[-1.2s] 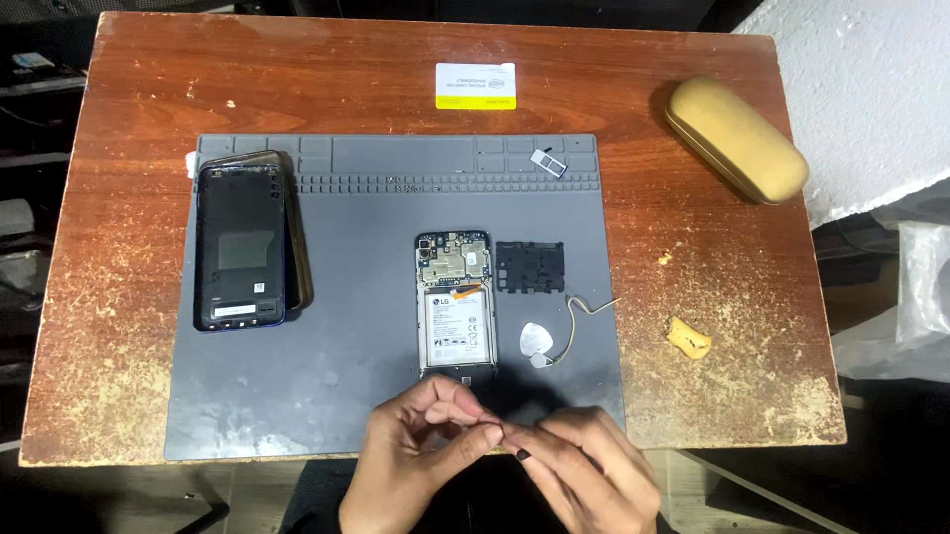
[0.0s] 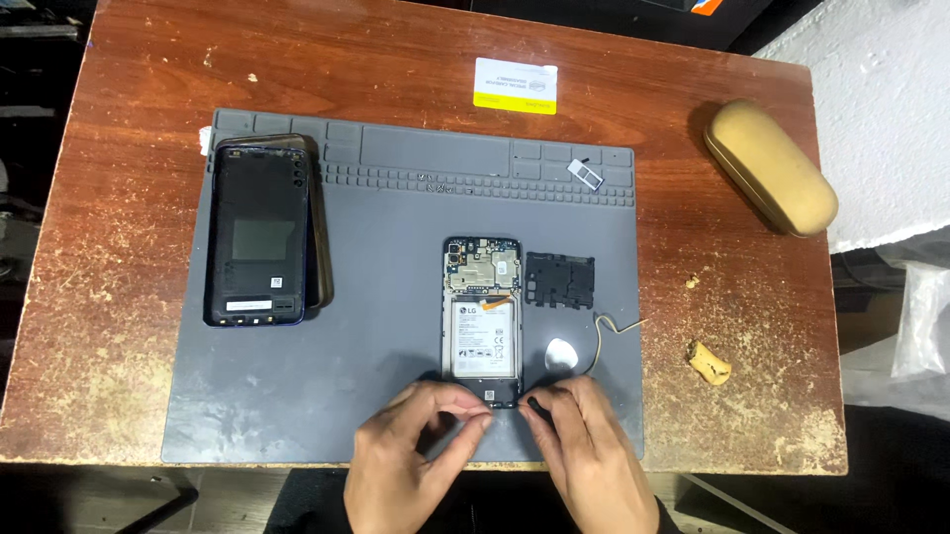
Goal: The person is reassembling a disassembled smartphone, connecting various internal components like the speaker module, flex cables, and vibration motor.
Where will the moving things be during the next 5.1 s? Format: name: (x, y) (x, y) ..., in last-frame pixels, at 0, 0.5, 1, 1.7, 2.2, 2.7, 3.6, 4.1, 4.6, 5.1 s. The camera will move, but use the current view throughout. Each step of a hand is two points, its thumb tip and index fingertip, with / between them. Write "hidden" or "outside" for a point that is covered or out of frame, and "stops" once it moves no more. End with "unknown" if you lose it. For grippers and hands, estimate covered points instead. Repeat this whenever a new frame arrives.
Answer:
left hand: (482, 417)/(480, 411) (509, 409)/(506, 403) (509, 406)/(506, 401) (506, 407)/(503, 406) (509, 408)/(507, 406) (512, 409)/(507, 404) (510, 407)/(503, 405) (504, 410)/(504, 410) (508, 417)/(511, 411) (485, 422)/(514, 408)

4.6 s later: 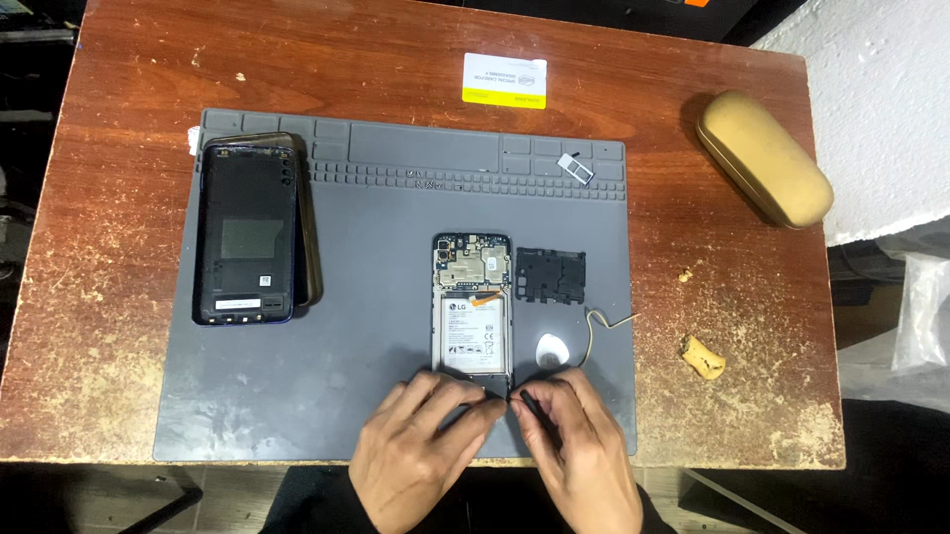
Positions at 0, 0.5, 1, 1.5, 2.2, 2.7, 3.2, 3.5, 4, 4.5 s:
small black screwdriver: (530, 402) (530, 405) (531, 406) (532, 408) (531, 418) (537, 409) (566, 401) (551, 396) (551, 397) (552, 408)
left hand: (494, 412)/(497, 405) (471, 417)/(500, 403) (476, 410)/(500, 401) (476, 411)/(502, 402) (470, 415)/(501, 403) (468, 416)/(498, 405) (466, 422)/(502, 404) (473, 418)/(501, 404) (469, 418)/(502, 405) (489, 407)/(493, 394)
right hand: (521, 406)/(524, 400) (521, 406)/(524, 402) (522, 408)/(522, 401) (520, 410)/(518, 398) (522, 417)/(516, 398) (529, 414)/(522, 397) (587, 400)/(572, 395) (561, 397)/(553, 391) (561, 400)/(553, 394) (537, 408)/(542, 400)

